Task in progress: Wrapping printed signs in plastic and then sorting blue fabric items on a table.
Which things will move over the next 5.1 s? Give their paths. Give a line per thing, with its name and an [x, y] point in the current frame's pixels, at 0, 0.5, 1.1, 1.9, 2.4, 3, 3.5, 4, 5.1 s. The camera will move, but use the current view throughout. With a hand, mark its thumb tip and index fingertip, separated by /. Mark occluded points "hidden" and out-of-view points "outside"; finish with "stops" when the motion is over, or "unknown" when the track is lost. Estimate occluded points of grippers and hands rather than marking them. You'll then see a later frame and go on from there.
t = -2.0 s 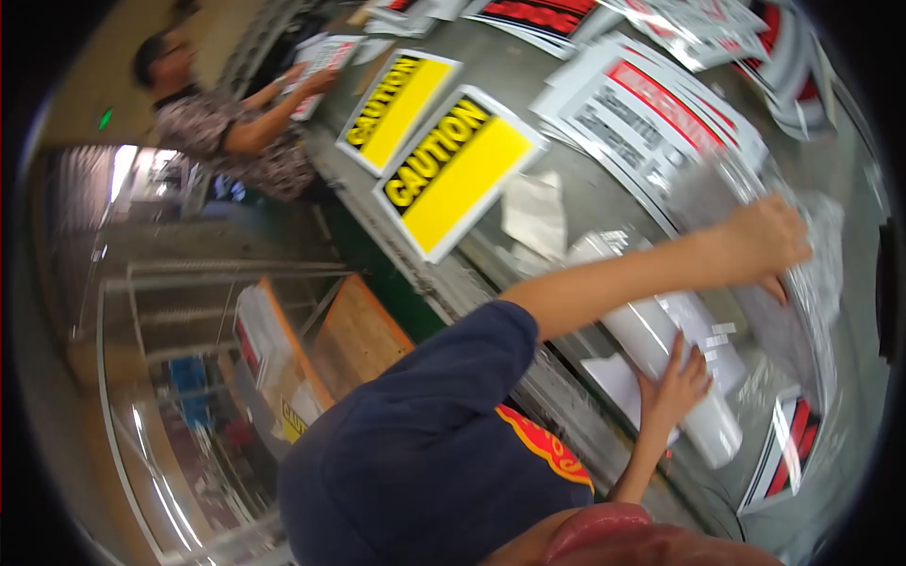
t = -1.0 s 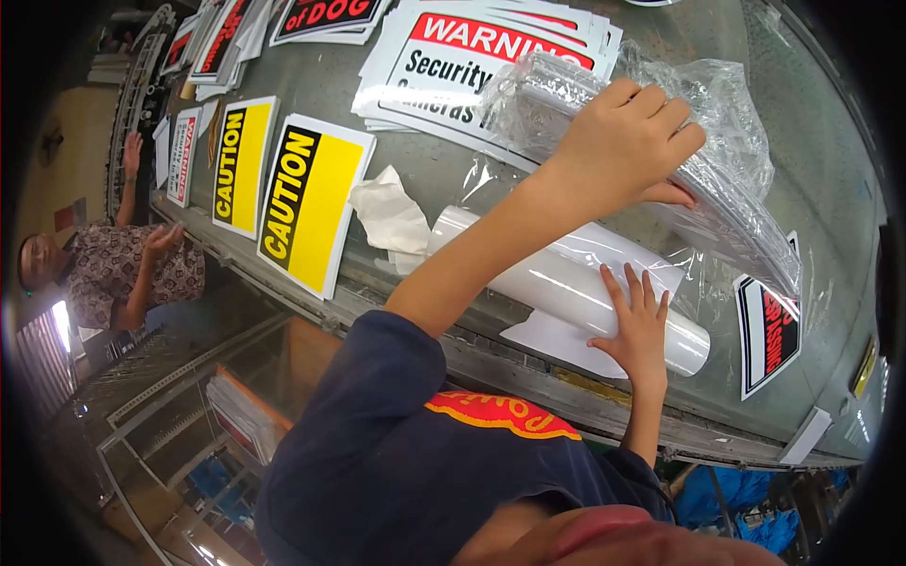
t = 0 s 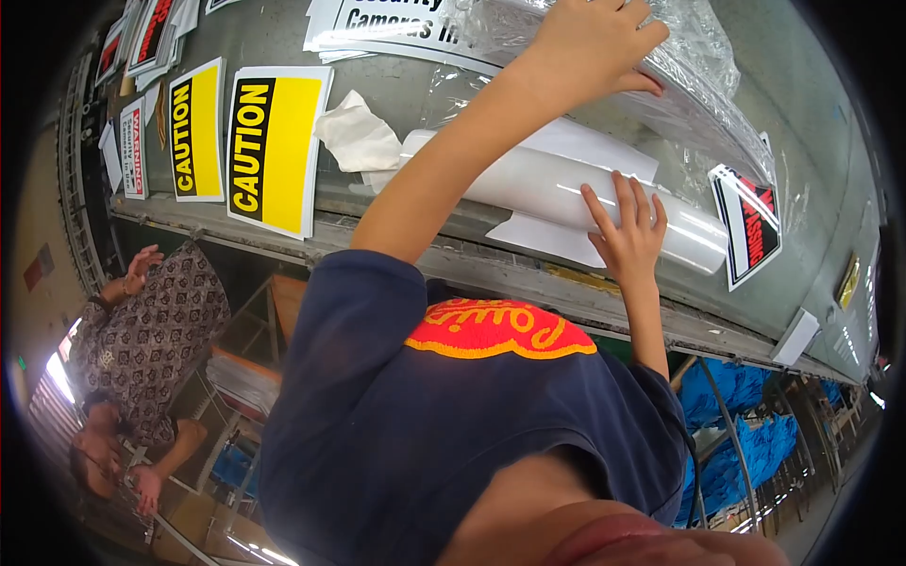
roll of clear stretch wrap: [563, 195] [573, 183] [573, 183] [573, 183] [573, 183] [573, 183] [573, 183] [559, 187] [568, 170]
plastic-wrapped stack of signs: [651, 82] [674, 86] [696, 284] [673, 88] [652, 68] [648, 79] [661, 82] [642, 89] [651, 208]
left hand: [652, 88]/[650, 39] [652, 83]/[651, 33] outside outside [462, 8]/outside [468, 13]/outside [471, 66]/[462, 45] [433, 173]/[418, 155] [437, 145]/[448, 154]
right hand: [601, 234]/[587, 189] [594, 215]/[613, 174] [762, 138]/[763, 134] [751, 155]/[747, 127] [747, 149]/[739, 122] [740, 157]/[731, 122] [736, 142]/[728, 107] [737, 128]/[729, 92] [702, 193]/[696, 196]

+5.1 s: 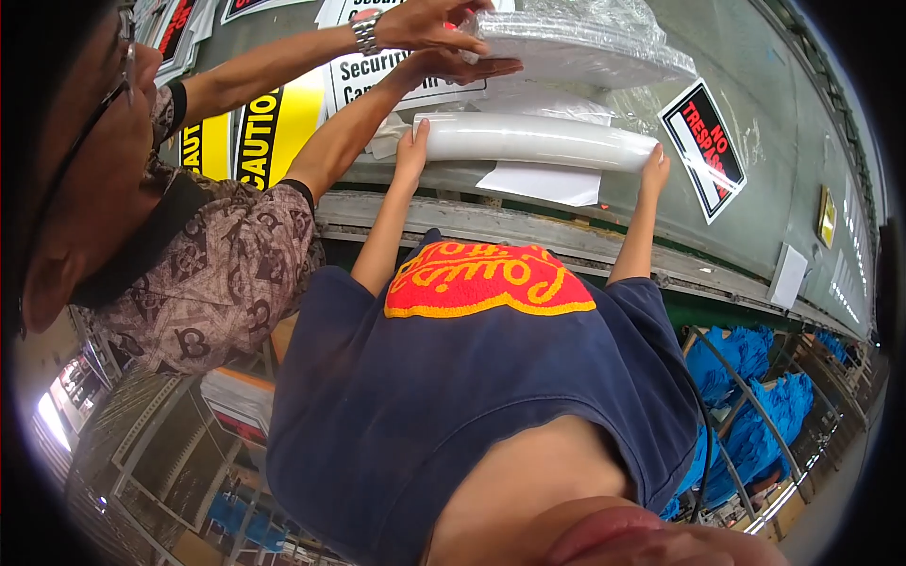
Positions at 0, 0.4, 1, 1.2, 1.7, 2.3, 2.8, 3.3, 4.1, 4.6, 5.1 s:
roll of clear stretch wrap: [538, 140] [545, 140] [543, 138] [551, 144] [555, 170] [569, 178] [594, 170] [573, 243] [520, 373] [516, 385] [517, 377]
left hand: [427, 120]/[435, 132] [430, 120]/[438, 130] [469, 120]/[466, 111] [445, 126]/[434, 120] [441, 165]/[447, 166] [462, 234]/[465, 220] [499, 250]/[502, 245] [501, 345]/[497, 329] [466, 442]/[460, 422] stops
right hand: [659, 146]/[656, 154] [661, 147]/[659, 155] [659, 152]/[663, 158] [665, 156]/[666, 161] [683, 173]/[670, 176] [705, 141]/[690, 133] [718, 109]/[702, 106] [664, 101]/[642, 105] [571, 161]/[547, 165] [560, 170]/[540, 175] [556, 171]/[539, 177]

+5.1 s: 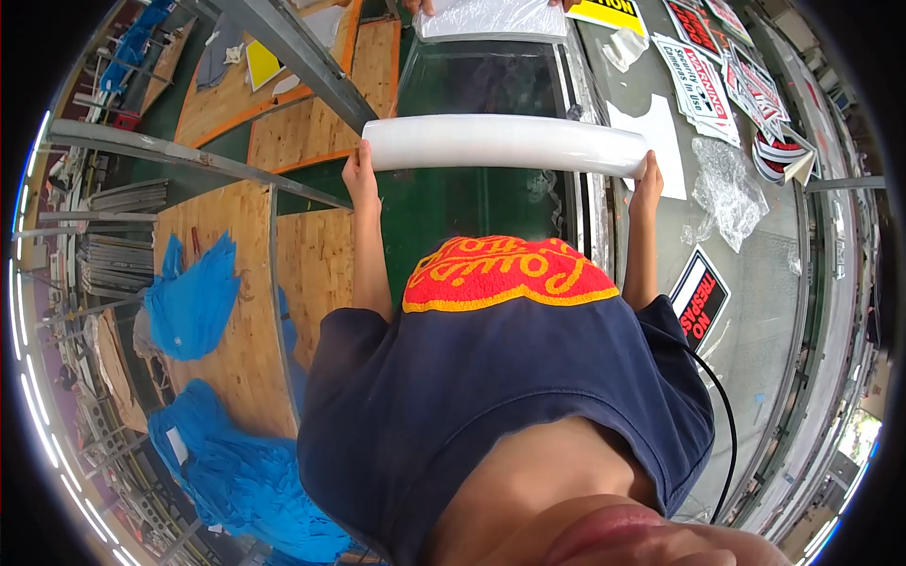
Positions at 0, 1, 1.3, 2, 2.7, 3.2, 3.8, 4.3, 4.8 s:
roll of clear stretch wrap: [510, 143] [498, 157] [499, 176] [507, 207] [514, 203] [509, 184] [506, 181] [506, 183] [509, 189]
left hand: [363, 141]/[372, 141] [353, 153]/[368, 161] [353, 172]/[369, 181] [368, 206]/[380, 212] [376, 197]/[388, 205] [363, 182]/[378, 185] [361, 187]/[373, 189] [363, 196]/[375, 200] [366, 194]/[378, 199]
right hand: [655, 153]/[637, 154] [644, 165]/[626, 169] [642, 179]/[626, 181] [645, 198]/[632, 198] [655, 203]/[640, 200] [654, 184]/[636, 184] [650, 172]/[631, 174] [648, 166]/[629, 170] [651, 176]/[631, 178]

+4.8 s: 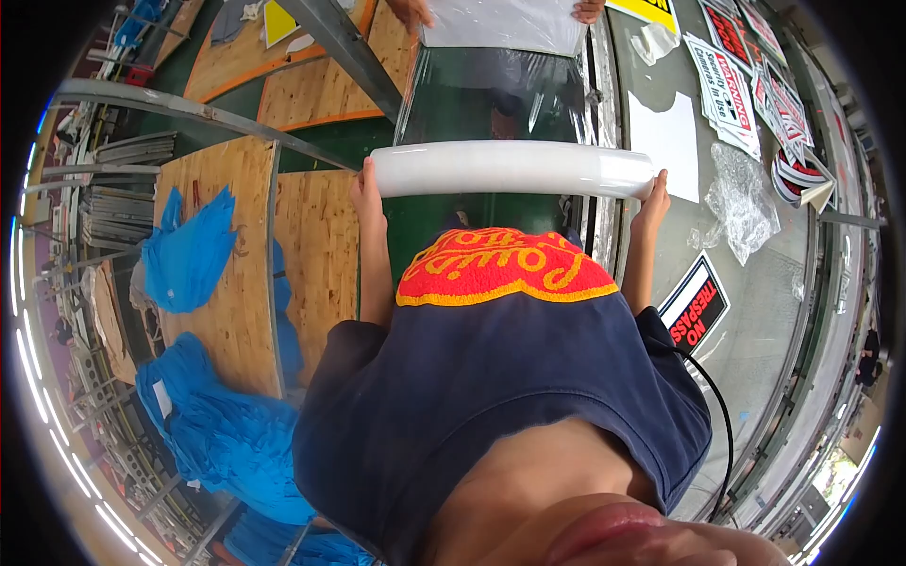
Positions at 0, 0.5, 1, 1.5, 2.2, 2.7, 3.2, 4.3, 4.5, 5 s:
roll of clear stretch wrap: [515, 167] [516, 157] [510, 128] [515, 126] [515, 141] [522, 138] [520, 135] [518, 141] stops
left hand: [367, 159]/[380, 164] [368, 151]/[380, 155] [352, 129]/[365, 129] [358, 123]/[370, 121] [363, 135]/[378, 144] [370, 131]/[384, 137] [364, 130]/[379, 135] [367, 137]/[379, 151] [365, 136]/[380, 145] [370, 138]/[385, 143]
right hand: [665, 174]/[644, 173] [668, 169]/[648, 169] [668, 142]/[646, 141] [673, 146]/[651, 145] [666, 150]/[649, 155] [673, 149]/[658, 147] [673, 148]/[651, 150] [677, 153]/[654, 152] [677, 155]/[653, 154] [675, 159]/[653, 160]

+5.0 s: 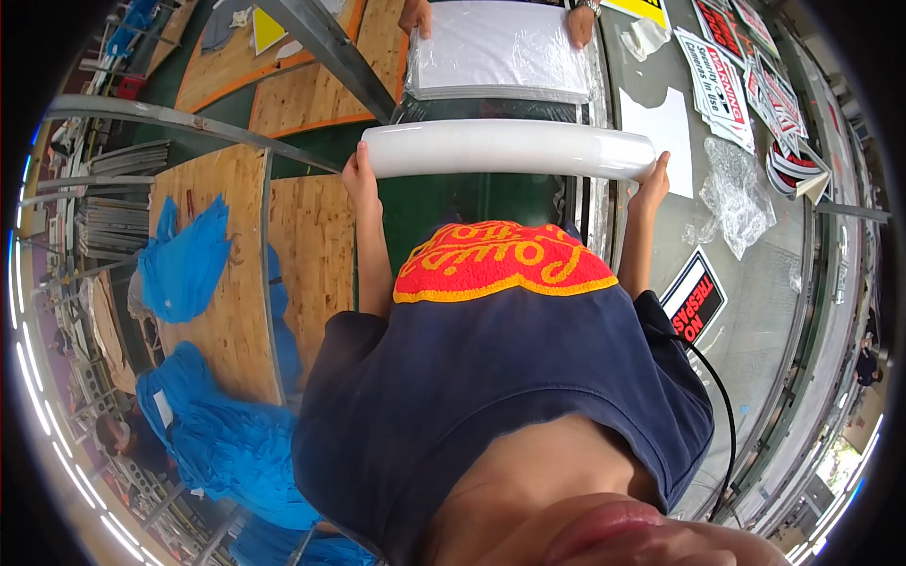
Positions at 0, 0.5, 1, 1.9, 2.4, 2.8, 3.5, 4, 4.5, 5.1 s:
roll of clear stretch wrap: [510, 146] [508, 140] [506, 150] [507, 151] [504, 141] [495, 132] [492, 147] [492, 128] [489, 120] [497, 129]
left hand: [360, 142]/[375, 147] [356, 139]/[371, 145] [354, 147]/[371, 154] [353, 151]/[368, 155] [348, 145]/[360, 144] [333, 144]/[348, 142] [332, 155]/[351, 154] [325, 141]/[344, 135] [324, 142]/[343, 136] [327, 147]/[350, 142]
right hand: [668, 156]/[646, 157] [666, 148]/[642, 149] [667, 156]/[647, 171] [664, 155]/[648, 152] [661, 151]/[646, 148] [658, 139]/[641, 136] [654, 146]/[638, 146] [660, 130]/[642, 130] [659, 122]/[640, 119] [670, 138]/[647, 134]

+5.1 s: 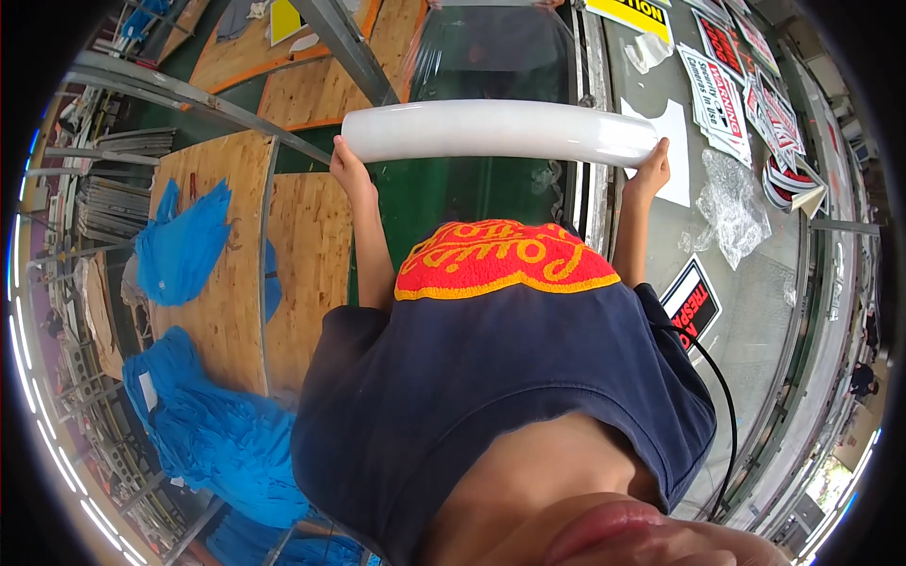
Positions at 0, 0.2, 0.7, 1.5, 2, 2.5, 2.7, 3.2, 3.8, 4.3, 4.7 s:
roll of clear stretch wrap: [501, 129] [502, 128] [510, 130] [507, 140] [547, 157] [548, 190] [549, 200] [541, 226] [548, 229] [550, 221] [557, 191]
left hand: [335, 138]/[357, 135] [334, 137]/[356, 134] [341, 134]/[363, 132] [341, 144]/[363, 142] [385, 130]/[405, 135] [403, 156]/[420, 166] [409, 171]/[424, 181] [414, 201]/[423, 208] [448, 211]/[449, 213] [455, 208]/[451, 206] [455, 179]/[451, 174]
right hand: [667, 143]/[646, 140] [669, 143]/[647, 139] [678, 153]/[654, 150] [674, 158]/[650, 163] [706, 212]/[685, 197] [693, 236]/[672, 231] [688, 241]/[666, 236] [661, 246]/[644, 247] [669, 261]/[655, 255] [671, 253]/[663, 245] [680, 239]/[673, 222]

